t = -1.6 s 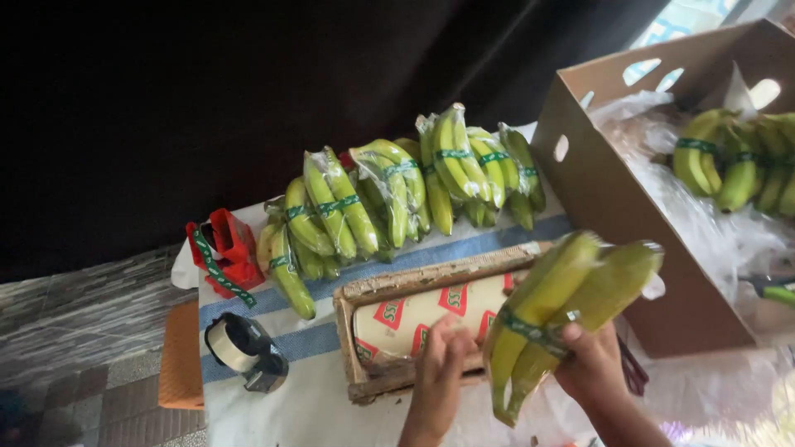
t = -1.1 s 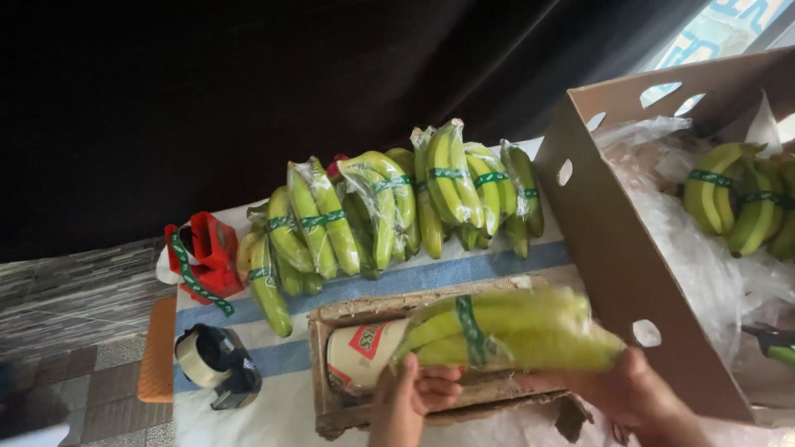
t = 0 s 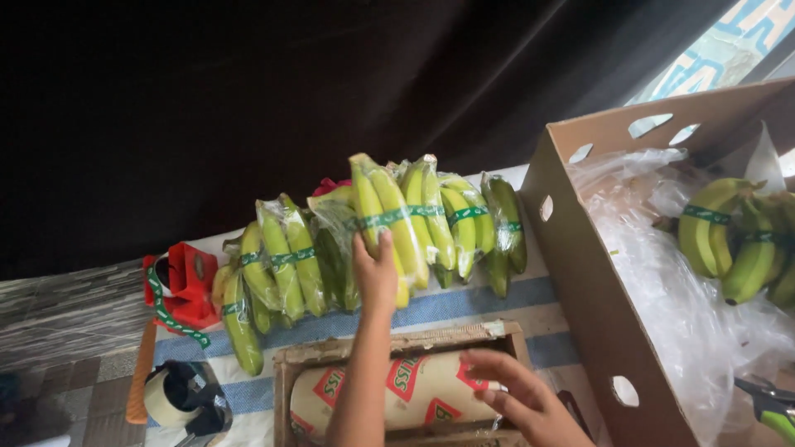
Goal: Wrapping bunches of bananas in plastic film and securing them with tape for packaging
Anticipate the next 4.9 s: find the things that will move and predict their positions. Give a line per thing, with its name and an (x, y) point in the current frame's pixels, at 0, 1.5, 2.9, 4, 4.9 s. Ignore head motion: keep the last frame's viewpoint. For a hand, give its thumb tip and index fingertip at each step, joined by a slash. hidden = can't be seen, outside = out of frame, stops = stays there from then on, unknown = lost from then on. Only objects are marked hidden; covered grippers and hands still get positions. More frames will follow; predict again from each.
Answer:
wrapped yellow-green banana bunch: (386, 226) (371, 212) (380, 209) stops
green banana bunch with tape band: (785, 252) (785, 252) (785, 252) outside outside
left hand: (387, 234)/(360, 229) (363, 216)/(345, 211) (475, 291)/(475, 272) (698, 407)/(710, 391) outside
right hand: (483, 390)/(468, 358) (578, 383)/(560, 360) outside/(787, 271) outside outside

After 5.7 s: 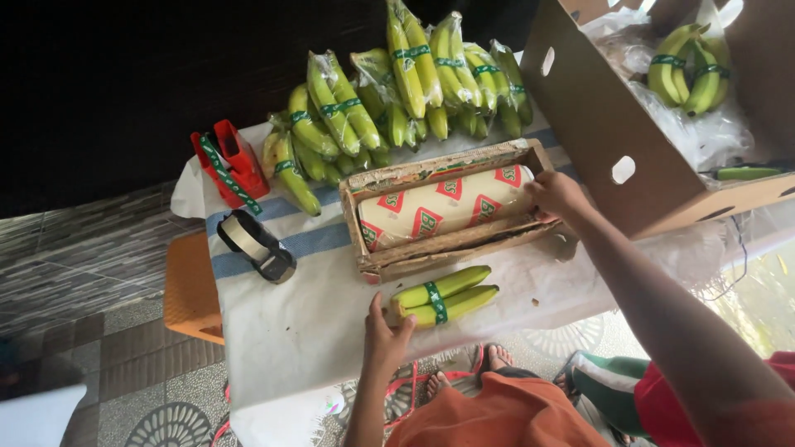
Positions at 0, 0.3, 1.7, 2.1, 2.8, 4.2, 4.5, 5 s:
green banana bunch with tape band: (443, 298) (441, 297) (441, 297) (441, 297) (441, 297) (439, 298) (429, 302) (474, 251)
left hand: (413, 317)/(379, 293) (408, 312)/(365, 282) (462, 200)/(465, 176) (404, 191)/(406, 188) (391, 187)/(393, 184) (506, 134)/(510, 136) (494, 142)/(489, 149) (489, 138)/(482, 154)
right hand: (532, 185)/(534, 200) (511, 183)/(537, 193) (509, 189)/(501, 191) (524, 192)/(513, 194) (549, 135)/(537, 149) (472, 303)/(467, 269) (462, 320)/(455, 261) (513, 260)/(515, 226)

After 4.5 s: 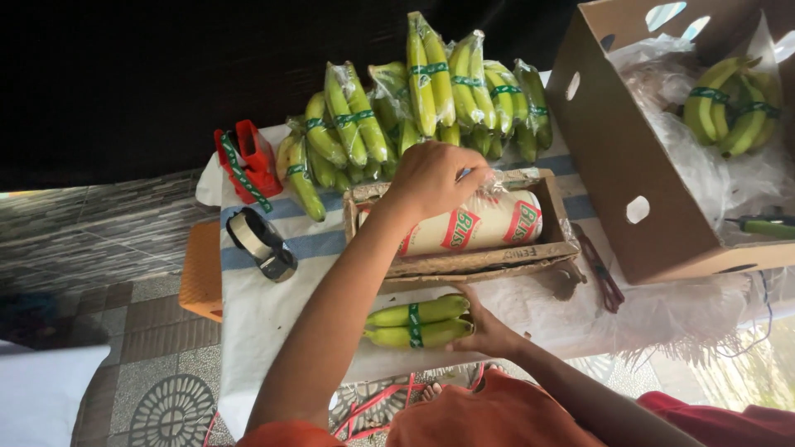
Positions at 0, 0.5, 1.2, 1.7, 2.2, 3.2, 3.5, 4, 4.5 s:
green banana bunch with tape band: (419, 322) (464, 280) (482, 243) (477, 250) (482, 243) (488, 217) (491, 213) (476, 217) (461, 220)
left hand: (486, 174)/(483, 181) (483, 170)/(474, 185) (493, 196)/(478, 222) (484, 319)/(492, 311) (470, 314)/(478, 295) (434, 213)/(429, 199) (438, 216)/(433, 198) (414, 210)/(432, 209) (391, 244)/(417, 214)
right hand: (447, 345)/(449, 283) (504, 293)/(512, 258) (511, 232)/(518, 217) (518, 224)/(515, 224) (528, 245)/(534, 222) (565, 242)/(524, 239) (523, 241)/(499, 247) (505, 276)/(516, 219) (512, 282)/(499, 286)

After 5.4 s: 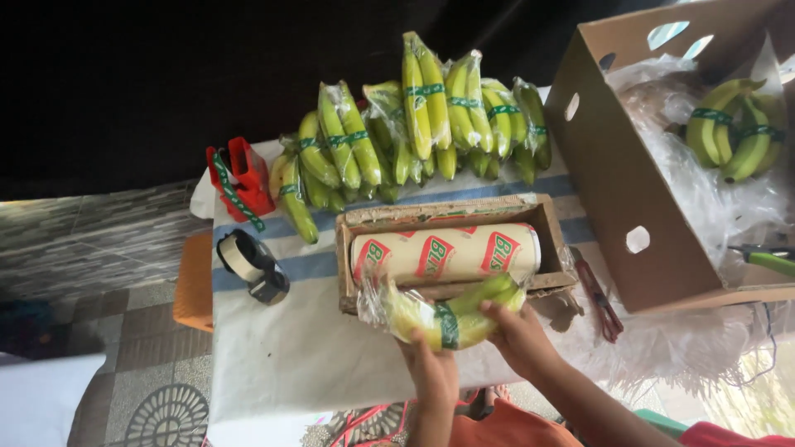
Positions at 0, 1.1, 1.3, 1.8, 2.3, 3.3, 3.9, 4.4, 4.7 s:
green banana bunch with tape band: (452, 318) (450, 338) (456, 336) (454, 340) (427, 360) (501, 315) (539, 356) (534, 383) (527, 373)
red utility knife: (598, 297) (567, 272) (472, 292) (444, 285) (612, 299) (633, 320) stops
left hand: (420, 324)/(407, 301) (435, 343)/(431, 340) (442, 340)/(436, 339) (440, 344)/(437, 341) (411, 363)/(415, 361) (489, 337)/(467, 312) (555, 318)/(536, 248) (509, 267)/(515, 290) (486, 249)/(490, 285)
right hand: (483, 306)/(475, 290) (583, 298)/(574, 275) (480, 300)/(460, 282) (469, 290)/(450, 275) (639, 310)/(606, 289) (499, 335)/(486, 332) (536, 352)/(520, 327) (519, 390)/(516, 346) (521, 392)/(527, 355)

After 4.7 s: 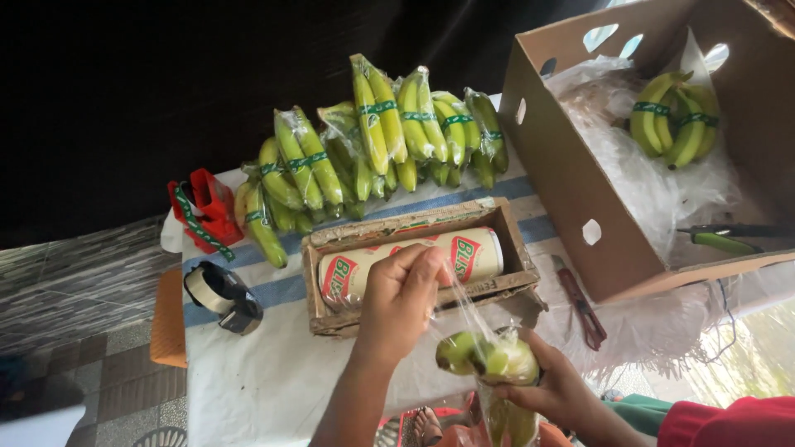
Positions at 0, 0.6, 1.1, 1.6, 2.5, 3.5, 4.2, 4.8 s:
green banana bunch with tape band: (494, 370) (491, 375) (496, 362) (482, 365) (525, 289) (561, 244) (549, 256) (542, 259)
left hand: (436, 252)/(445, 287) (498, 319)/(481, 335) (500, 329)/(477, 330) (459, 274)/(446, 283) (492, 301)/(491, 312) (449, 279)/(450, 303) (481, 260)/(483, 276) (465, 287)/(465, 292)
right hand: (496, 390)/(500, 352) (513, 396)/(508, 336) (492, 380)/(498, 324) (513, 377)/(506, 325) (535, 282)/(528, 272) (578, 250)/(583, 226) (573, 248)/(527, 247) (570, 252)/(508, 258)

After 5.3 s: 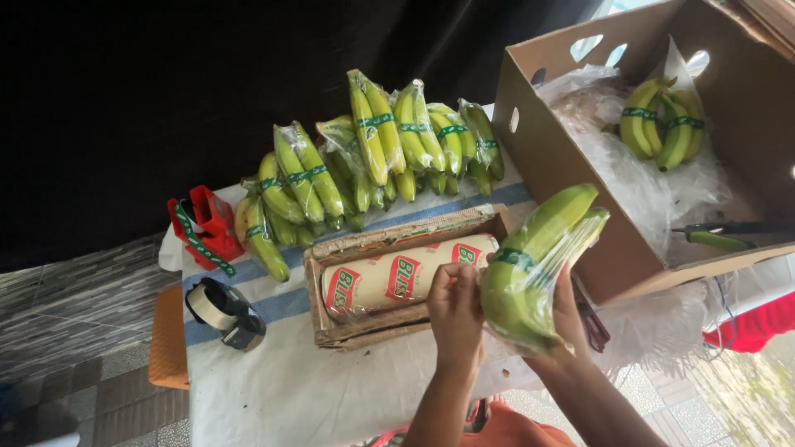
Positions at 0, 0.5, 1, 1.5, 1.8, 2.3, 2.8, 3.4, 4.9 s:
green banana bunch with tape band: (538, 269) (525, 282) (516, 304) (496, 321) (486, 326) (478, 335) (479, 339) (485, 339) (516, 341)
left hand: (468, 268)/(475, 280) (460, 261)/(469, 260) (505, 280)/(505, 299) (495, 272)/(493, 290) (485, 260)/(489, 272) (439, 244)/(443, 256) (444, 239)/(445, 256) (455, 281)/(451, 294) (505, 278)/(510, 293)
right hand: (568, 258)/(505, 253) (546, 276)/(512, 260) (526, 297)/(511, 272) (502, 316)/(501, 285) (485, 322)/(493, 287) (474, 333)/(490, 303) (490, 332)/(480, 305) (507, 327)/(479, 319) (542, 330)/(512, 312)

